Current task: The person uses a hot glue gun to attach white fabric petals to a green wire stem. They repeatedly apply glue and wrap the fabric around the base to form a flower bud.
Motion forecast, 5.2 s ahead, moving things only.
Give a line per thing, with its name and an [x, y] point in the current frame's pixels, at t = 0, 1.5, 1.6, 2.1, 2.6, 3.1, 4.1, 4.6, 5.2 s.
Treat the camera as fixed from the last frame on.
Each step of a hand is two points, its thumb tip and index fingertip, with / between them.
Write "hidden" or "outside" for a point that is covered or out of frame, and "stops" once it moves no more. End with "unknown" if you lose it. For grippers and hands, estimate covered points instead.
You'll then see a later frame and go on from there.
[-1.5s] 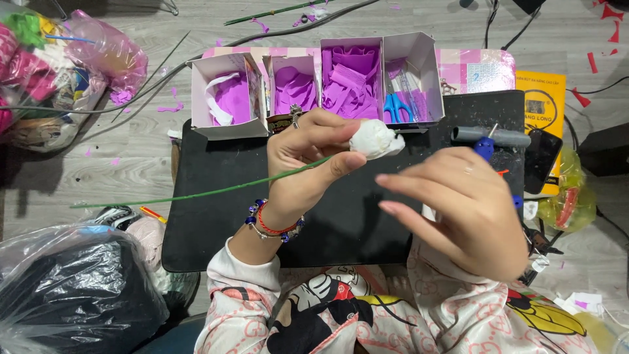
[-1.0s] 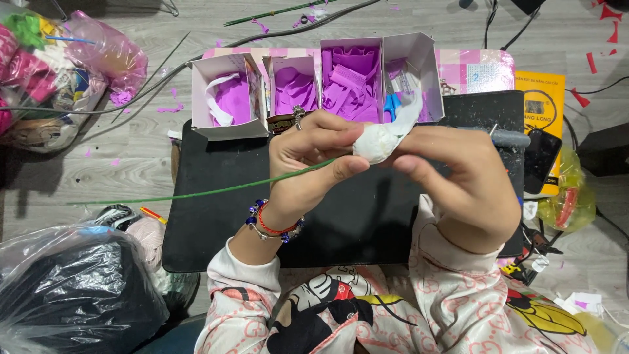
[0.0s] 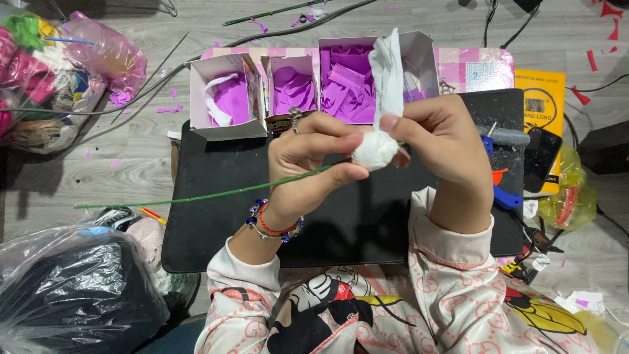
green wire stem with white fabric bud: [374, 151] [389, 149] [379, 138] [360, 111] [361, 109] [365, 112] [342, 122] [373, 167] [373, 167]
left hand: [364, 173]/[355, 146] [376, 160]/[376, 131] [365, 148]/[363, 119] [342, 121]/[344, 97] [345, 113]/[354, 88] [357, 121]/[361, 99] [337, 131]/[340, 101] [357, 166]/[345, 156] [428, 142]/[428, 96]
right hand: [380, 120]/[389, 153] [413, 102]/[402, 112] [409, 93]/[395, 110] [362, 141]/[386, 104] [357, 121]/[378, 125] [367, 122]/[389, 129] [500, 83]/[467, 62] outside [509, 102]/[389, 135]

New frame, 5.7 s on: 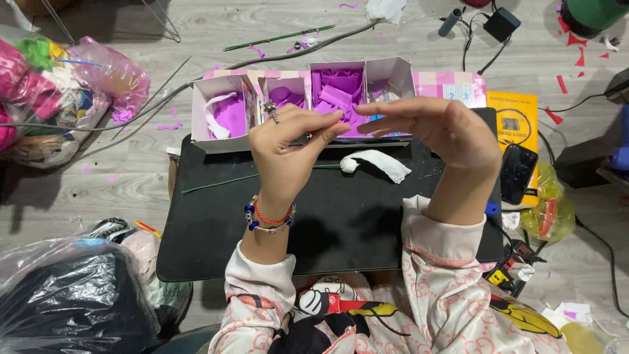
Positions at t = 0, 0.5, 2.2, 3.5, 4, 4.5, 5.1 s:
left hand: [346, 121]/[341, 115] [354, 142]/[339, 133] [430, 195]/[424, 189] [141, 142]/[143, 139] [113, 184]/[115, 178] [139, 187]/[151, 184] [130, 154]/[127, 158]
right hand: [452, 107]/[376, 112] [487, 109]/[417, 105] [608, 82]/[575, 19] unknown

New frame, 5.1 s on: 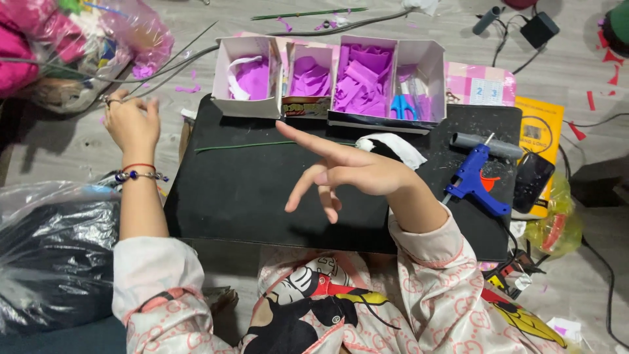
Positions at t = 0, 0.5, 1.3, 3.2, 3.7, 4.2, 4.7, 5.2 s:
green wire stem with white fabric bud: [364, 145] [364, 145] [364, 145] [403, 126] [403, 132] [403, 143] [434, 128] [453, 108]
left hand: [152, 101]/[148, 106] [349, 116]/[338, 118] [392, 130]/[391, 136] [380, 141]/[374, 125] [380, 155]/[369, 133] [373, 157]/[370, 136] [392, 139]/[386, 124] [390, 134]/[384, 124]
right hand: [316, 178]/[283, 126] [389, 137]/[357, 94] [484, 172]/[465, 161] unknown

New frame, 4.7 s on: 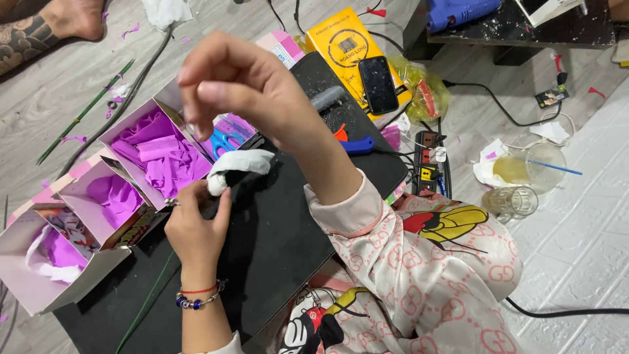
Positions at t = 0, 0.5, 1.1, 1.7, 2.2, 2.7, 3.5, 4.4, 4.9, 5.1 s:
green wire stem with white fabric bud: [217, 184] [195, 170] [76, 225] [102, 218] [117, 216] [76, 245] [97, 263] [113, 228] [128, 218] [144, 208]
left hand: [224, 190]/[203, 186] [209, 198]/[196, 195] [212, 199]/[202, 195] [198, 198]/[193, 196] [203, 208]/[192, 197] [196, 193]/[183, 180] [217, 200]/[208, 184] [231, 197]/[215, 179] [231, 195]/[217, 187] [230, 190]/[220, 185]
right hand: [199, 92]/[185, 88] [138, 186]/[126, 179] [221, 209]/[190, 185] [216, 178]/[209, 171] [218, 151]/[224, 179] [204, 176]/[220, 206] [189, 161]/[197, 166] [254, 134]/[242, 134] [273, 134]/[260, 125] [240, 87]/[227, 71]

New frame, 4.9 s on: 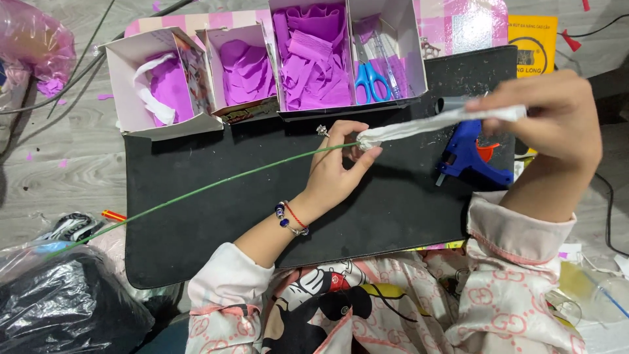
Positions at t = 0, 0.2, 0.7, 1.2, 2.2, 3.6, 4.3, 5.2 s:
green wire stem with white fabric bud: [368, 141] [368, 138] [369, 143] [369, 143] [381, 148] [387, 156] [400, 202] [401, 205]
blue hot glue gun: [467, 154] [467, 154] [467, 154] [474, 141] [589, 85] [618, 144] [492, 228] [487, 224]
left hand: [375, 151]/[365, 133] [373, 145]/[364, 133] [369, 143]/[362, 143] [370, 143]/[365, 137] [384, 161]/[377, 138] [390, 170]/[384, 148] [403, 220]/[397, 194] [405, 225]/[396, 198]
right hand: [478, 125]/[471, 105] [473, 48]/[472, 21] [461, 185]/[489, 149] [468, 169]/[490, 142] [532, 94]/[547, 91] [602, 121]/[611, 113] [486, 239]/[470, 218] [473, 233]/[475, 217]

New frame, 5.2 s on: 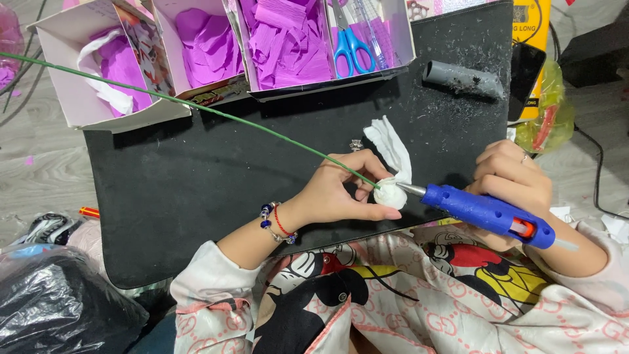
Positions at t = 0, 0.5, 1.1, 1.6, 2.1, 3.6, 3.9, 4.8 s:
green wire stem with white fabric bud: [390, 194] [390, 195] [389, 194] [391, 194] [392, 194] [395, 195] [396, 195] [388, 181]
blue hot glue gun: [485, 213] [486, 213] [487, 214] [490, 215] [490, 218] [486, 225] [485, 225] [484, 115]
left hand: [395, 216]/[384, 185] [394, 216]/[384, 186] [393, 215]/[384, 184] [391, 215]/[385, 183] [389, 213]/[386, 181] [394, 218]/[389, 184] [396, 217]/[391, 183] [389, 203]/[381, 168]
right hand: [469, 220]/[469, 200] [477, 225]/[470, 199] [498, 238]/[472, 198] [478, 227]/[477, 201] [489, 233]/[478, 201] [494, 253]/[491, 198] [493, 249]/[491, 200] [461, 128]/[505, 124]

